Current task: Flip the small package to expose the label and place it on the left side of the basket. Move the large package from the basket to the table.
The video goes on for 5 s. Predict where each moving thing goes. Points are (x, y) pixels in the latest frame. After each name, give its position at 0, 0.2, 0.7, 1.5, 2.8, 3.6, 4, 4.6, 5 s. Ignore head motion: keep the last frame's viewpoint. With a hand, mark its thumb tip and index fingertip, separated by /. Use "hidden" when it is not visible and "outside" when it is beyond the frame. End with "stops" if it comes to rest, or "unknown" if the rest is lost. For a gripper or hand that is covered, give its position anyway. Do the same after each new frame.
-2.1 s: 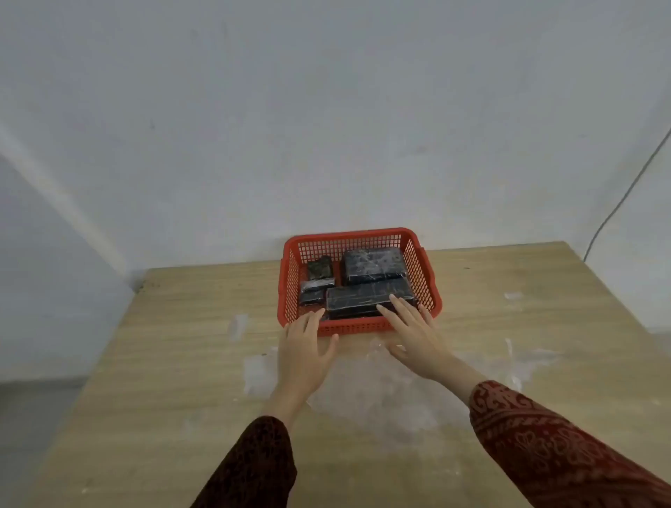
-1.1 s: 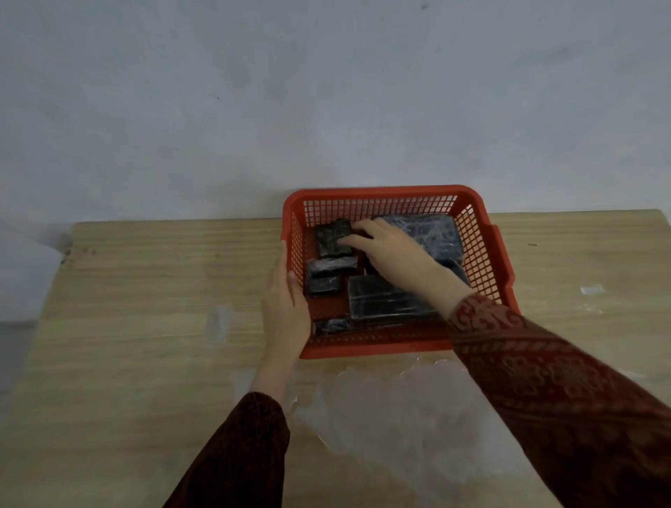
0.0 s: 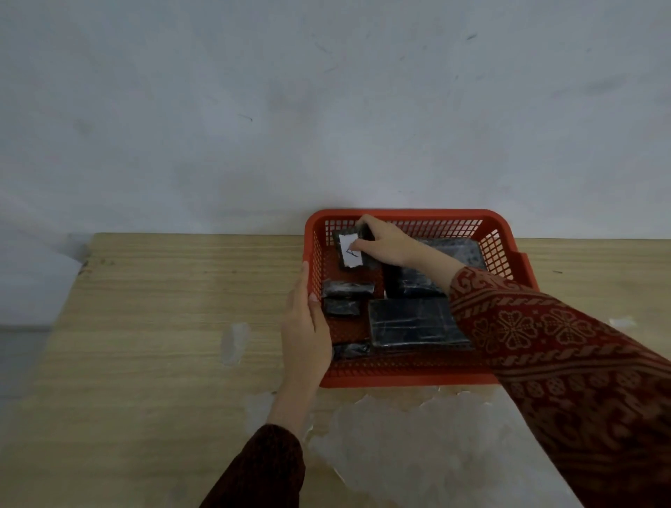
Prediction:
small square black package: (352, 249) (348, 246) (341, 261) stops
large flat black package: (424, 322) (424, 322) (424, 322) (433, 318) (477, 478) stops
left hand: (313, 293)/(304, 261) (312, 293)/(304, 261) (313, 294)/(304, 261) (365, 375)/(368, 361) (334, 327)/(337, 309) (318, 304)/(303, 263) stops
right hand: (347, 245)/(357, 239) (346, 253)/(361, 242) (342, 271)/(352, 256) (414, 347)/(394, 305) (386, 317)/(374, 298) (369, 282)/(366, 275) (367, 294)/(364, 273) (356, 328)/(347, 298) (360, 304)/(357, 298)

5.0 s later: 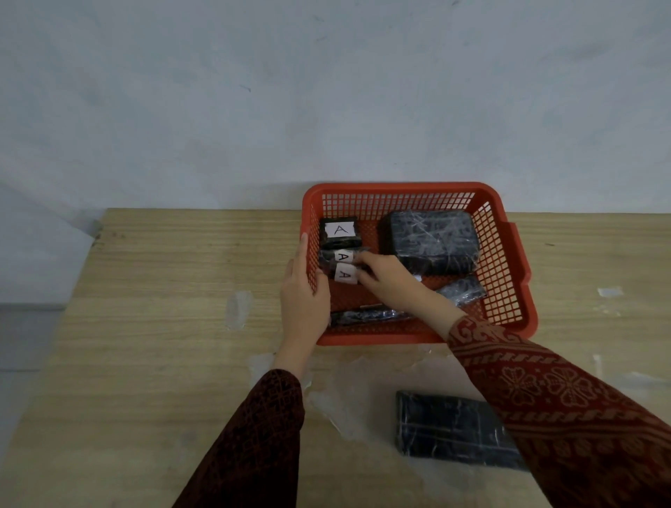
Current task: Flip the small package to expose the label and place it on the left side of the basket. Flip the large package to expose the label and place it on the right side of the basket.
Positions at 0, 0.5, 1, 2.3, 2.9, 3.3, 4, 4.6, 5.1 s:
medium black package with wide label: (460, 291) (460, 291) (452, 300) (354, 298) stops
long thin black package: (369, 315) (369, 315) (369, 315) (369, 315) (379, 316) (407, 299) (392, 322) stops
left hand: (317, 269)/(302, 233) (318, 270)/(303, 232) (322, 269)/(316, 243) (359, 338)/(352, 335) (359, 338)/(353, 336) (357, 339)/(351, 336) (367, 333)/(359, 332) (414, 245)/(385, 226) (410, 245)/(381, 233)
right hand: (356, 272)/(353, 267) (355, 273)/(348, 262) (466, 306)/(443, 272) (362, 298)/(359, 282) (411, 323)/(404, 311) (438, 276)/(436, 296) (429, 299)/(422, 293) (453, 284)/(480, 231) (474, 249)/(499, 221)

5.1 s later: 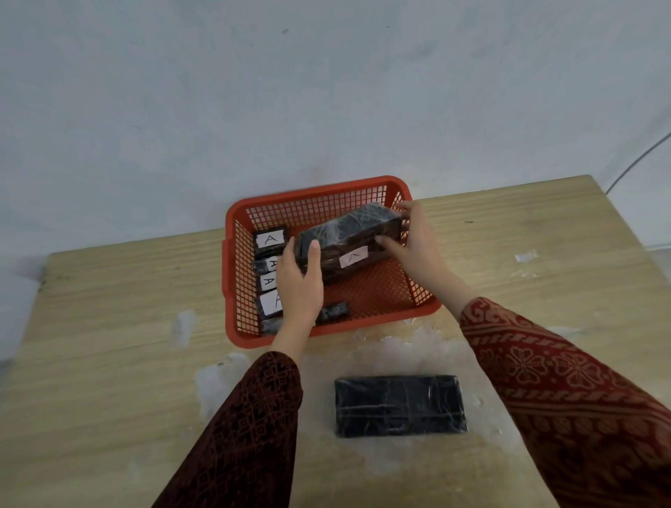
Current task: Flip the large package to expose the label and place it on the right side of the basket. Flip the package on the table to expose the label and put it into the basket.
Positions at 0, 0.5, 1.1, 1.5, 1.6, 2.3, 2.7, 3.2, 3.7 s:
large flat black package: (399, 405) (399, 405) (399, 405) (394, 405) (408, 406) (409, 392) (404, 347) (360, 265) (355, 272)
large thick black package: (349, 241) (347, 228) stops
left hand: (314, 243)/(295, 236) (337, 240)/(301, 220) (350, 265)/(341, 225) (385, 372)/(391, 343) (382, 420)/(384, 387) (374, 419)/(367, 383) (367, 358)/(330, 332) (326, 280)/(298, 260) (338, 302)/(319, 276)
right hand: (379, 238)/(398, 208) (360, 256)/(376, 211) (383, 283)/(375, 256) (425, 444)/(417, 398) (433, 459)/(424, 398) (465, 407)/(463, 364) (453, 351)/(481, 320) (395, 294)/(403, 254) (377, 299)/(392, 264)

